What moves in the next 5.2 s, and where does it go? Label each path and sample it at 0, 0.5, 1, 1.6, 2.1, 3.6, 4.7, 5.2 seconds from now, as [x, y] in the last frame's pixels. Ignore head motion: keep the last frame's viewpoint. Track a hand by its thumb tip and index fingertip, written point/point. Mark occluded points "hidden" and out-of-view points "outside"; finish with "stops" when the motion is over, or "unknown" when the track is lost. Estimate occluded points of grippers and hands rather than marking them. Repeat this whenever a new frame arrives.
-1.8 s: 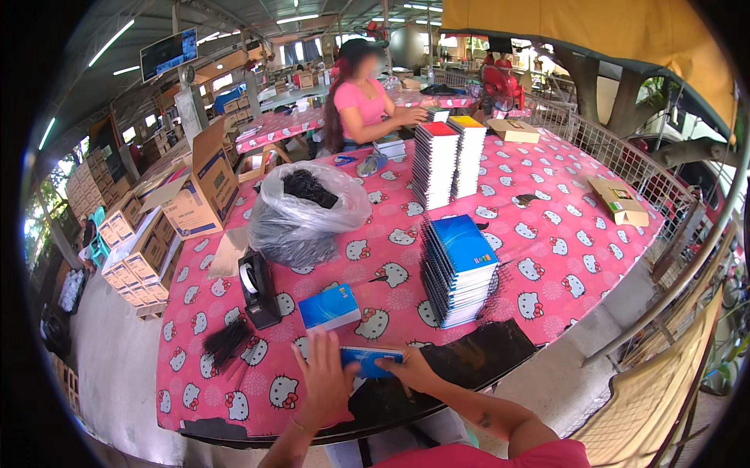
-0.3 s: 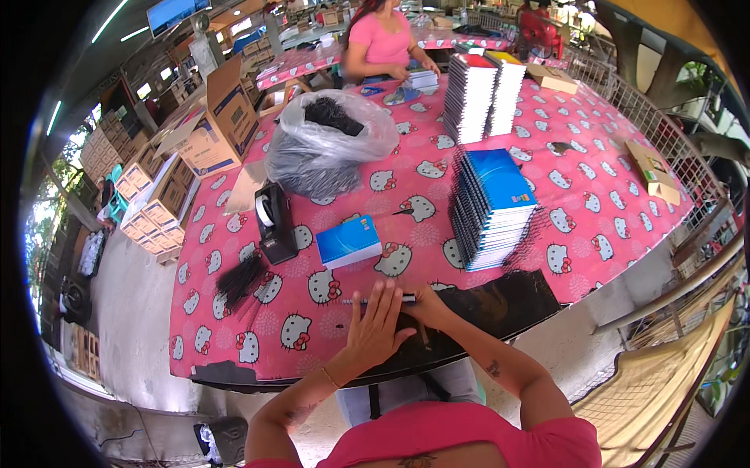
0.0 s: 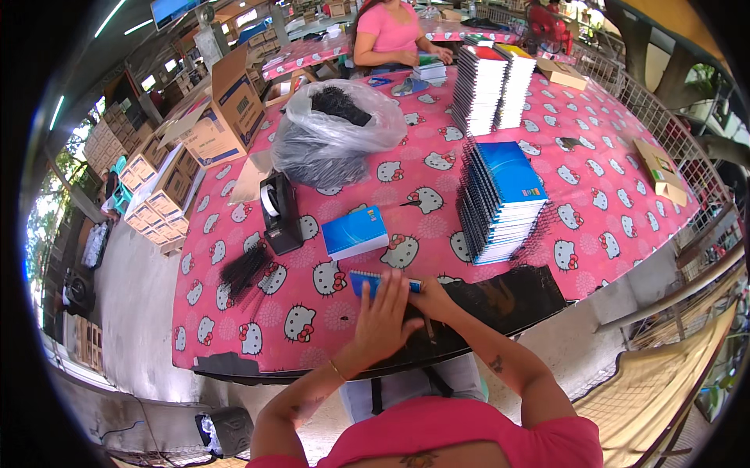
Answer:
blue notebook: [384, 287] [392, 291] [398, 294] [399, 291] [516, 150] [516, 168] stops
blue notebook: [354, 229] [354, 229] [354, 229] [354, 229] [354, 229] [402, 291] stops
black spiral binding coil: [384, 277] [393, 287] [404, 288] [403, 287] hidden hidden hidden hidden
left hand: [421, 314]/[402, 273] [408, 289]/[407, 273] [408, 295]/[404, 283] [397, 296]/[397, 284] [505, 139]/[512, 113] [346, 287]/[328, 270] [358, 294]/[355, 286] [355, 288]/[352, 280]
right hand: [402, 293]/[394, 277] [403, 297]/[396, 281] [420, 289]/[418, 286] [412, 283]/[416, 272] [539, 152]/[536, 129] [415, 292]/[414, 279] stops

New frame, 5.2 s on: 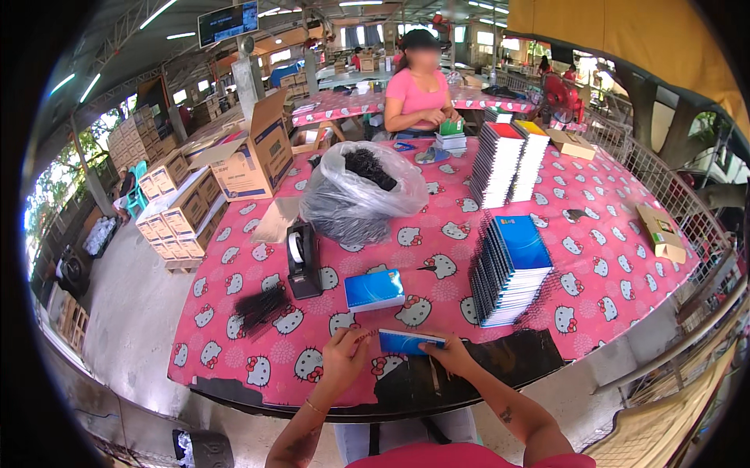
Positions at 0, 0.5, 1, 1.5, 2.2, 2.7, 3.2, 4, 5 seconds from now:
blue notebook: [411, 343] [404, 350] [399, 354] [402, 347] [405, 352] [402, 358] [399, 358] [404, 350] [411, 354]
black spiral binding coil: [362, 337] [370, 342] [374, 335] [376, 326] [380, 335] [383, 346] [392, 341] [400, 345] [417, 347]
left hand: [368, 341]/[366, 333] [380, 346]/[379, 338] [389, 358]/[378, 335] [396, 359]/[373, 327] [394, 352]/[386, 329] [389, 354]/[389, 346] [405, 355]/[381, 317] [423, 369]/[412, 333] [416, 354]/[416, 344]
right hand: [421, 347]/[416, 338] [415, 354]/[407, 340] [411, 353]/[408, 338] [411, 349]/[409, 335] [410, 351]/[407, 336] [410, 361]/[405, 347] [405, 358]/[403, 346] [409, 360]/[402, 342] [431, 355]/[427, 344]

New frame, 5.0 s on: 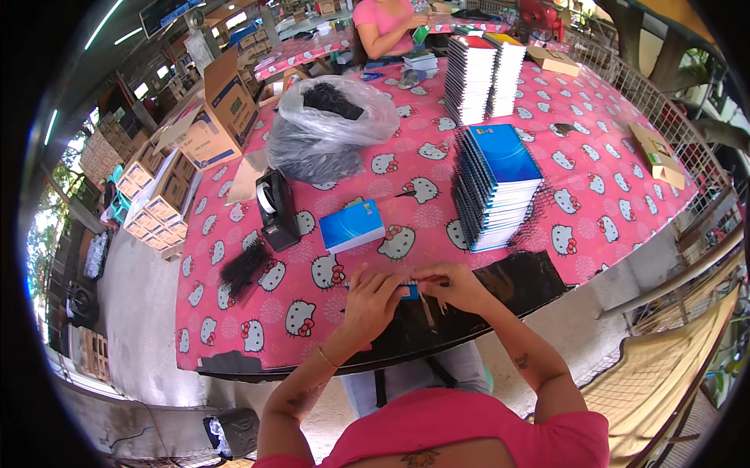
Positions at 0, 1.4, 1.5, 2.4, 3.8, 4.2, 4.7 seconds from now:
blue notebook: [398, 290] [504, 153] stops
blue notebook: [350, 223] [350, 223] [350, 223] [397, 284] [390, 282] stops
left hand: [403, 290]/[402, 278] [452, 182]/[463, 166] [390, 214]/[393, 195] [307, 285]/[295, 263] [351, 288]/[351, 280] stops
right hand: [420, 290]/[415, 277] [527, 198]/[549, 160] [551, 218]/[575, 189] [408, 288]/[405, 277] [401, 287]/[393, 272] stops

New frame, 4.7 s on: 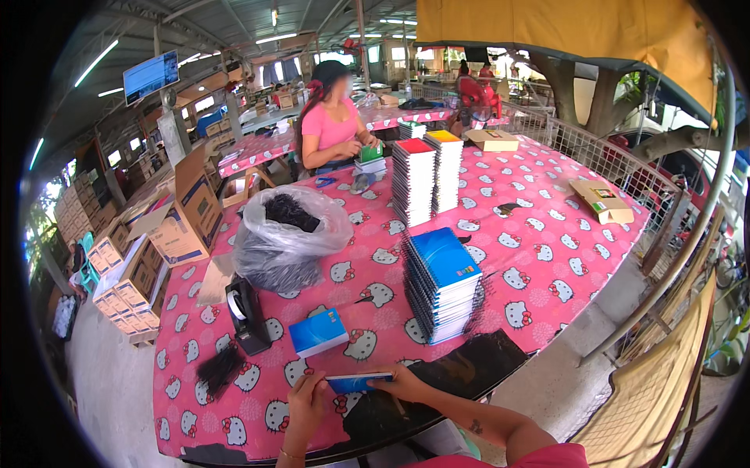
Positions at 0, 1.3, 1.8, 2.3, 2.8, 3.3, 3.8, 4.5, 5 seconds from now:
blue notebook: [359, 383] [363, 386] [371, 380] [364, 379] [371, 382] [359, 375] [371, 375] [382, 378] [442, 229]
black spiral binding coil: [315, 381] [327, 379] [338, 368] [356, 370] [368, 377] [356, 365] [372, 369] [384, 368] hidden
left hand: [325, 386]/[323, 378] [338, 384]/[331, 372] [369, 394]/[338, 359] [382, 400]/[353, 364] [377, 392]/[364, 361] [397, 405]/[374, 371] [376, 375]/[374, 363] [379, 377]/[375, 365] [442, 223]/[441, 204]
right hand: [369, 384]/[360, 373] [371, 386]/[366, 376] [375, 380]/[370, 369] [373, 384]/[367, 369] [375, 387]/[368, 378] [376, 379]/[367, 368] [379, 379]/[372, 364] [391, 364]/[396, 353] [463, 242]/[464, 209]

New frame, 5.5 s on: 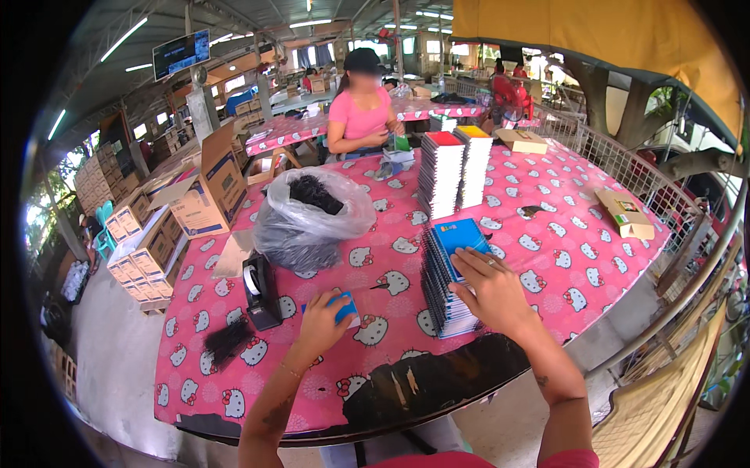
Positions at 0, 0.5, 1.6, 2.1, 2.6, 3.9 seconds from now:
blue notebook: [330, 309] [330, 312] [375, 364] [378, 363] [379, 369] [364, 374]
black spiral binding coil: hidden hidden [256, 347] [329, 367] [340, 364] [351, 362]
left hand: [350, 310]/[349, 301] [334, 328]/[337, 316] [274, 356]/[272, 343] [336, 368]/[333, 360] [346, 370]/[344, 358] [373, 375]/[344, 342]
right hand: [454, 288]/[459, 258] [397, 362]/[389, 336] [382, 369]/[377, 357] [388, 365]/[381, 356] [387, 372]/[379, 360] [370, 372]/[366, 364]

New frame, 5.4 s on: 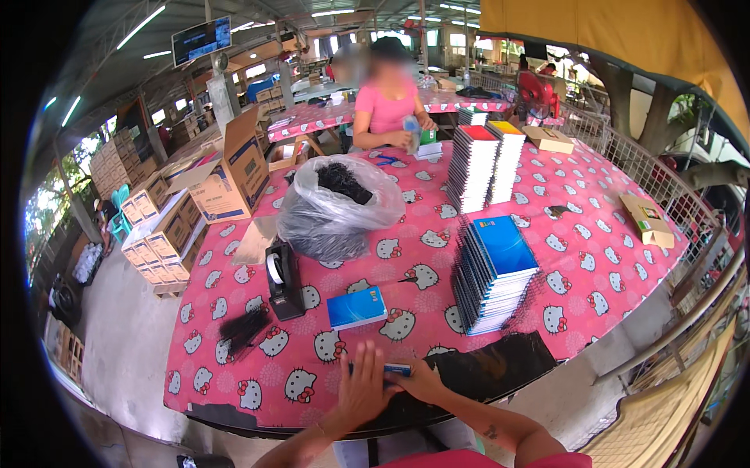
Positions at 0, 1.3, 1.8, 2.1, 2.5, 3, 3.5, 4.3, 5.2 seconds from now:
blue notebook: [382, 371] [389, 363] [397, 364] [397, 364] [398, 367] [431, 318] [506, 243] stops
blue notebook: [356, 307] [356, 307] [356, 307] [356, 307] [356, 307] [356, 307] [356, 307] [404, 356] [402, 358]
black spiral binding coil: [380, 366] [388, 360] [399, 359] [400, 358] [404, 358] hidden hidden hidden hidden
left hand: [405, 388]/[379, 351] [413, 386]/[400, 351] [406, 367]/[405, 350] [406, 364]/[405, 352] [403, 363]/[404, 356] [408, 326]/[414, 314] [476, 259]/[490, 247] [383, 357]/[375, 336] [271, 341]/[268, 334]
right hand: [388, 374]/[385, 366] [398, 371]/[391, 357] [408, 371]/[407, 355] [414, 371]/[409, 355] [426, 362]/[420, 353] [474, 328]/[491, 305] [518, 276]/[530, 241] [413, 358]/[415, 344] [409, 364]/[403, 350]

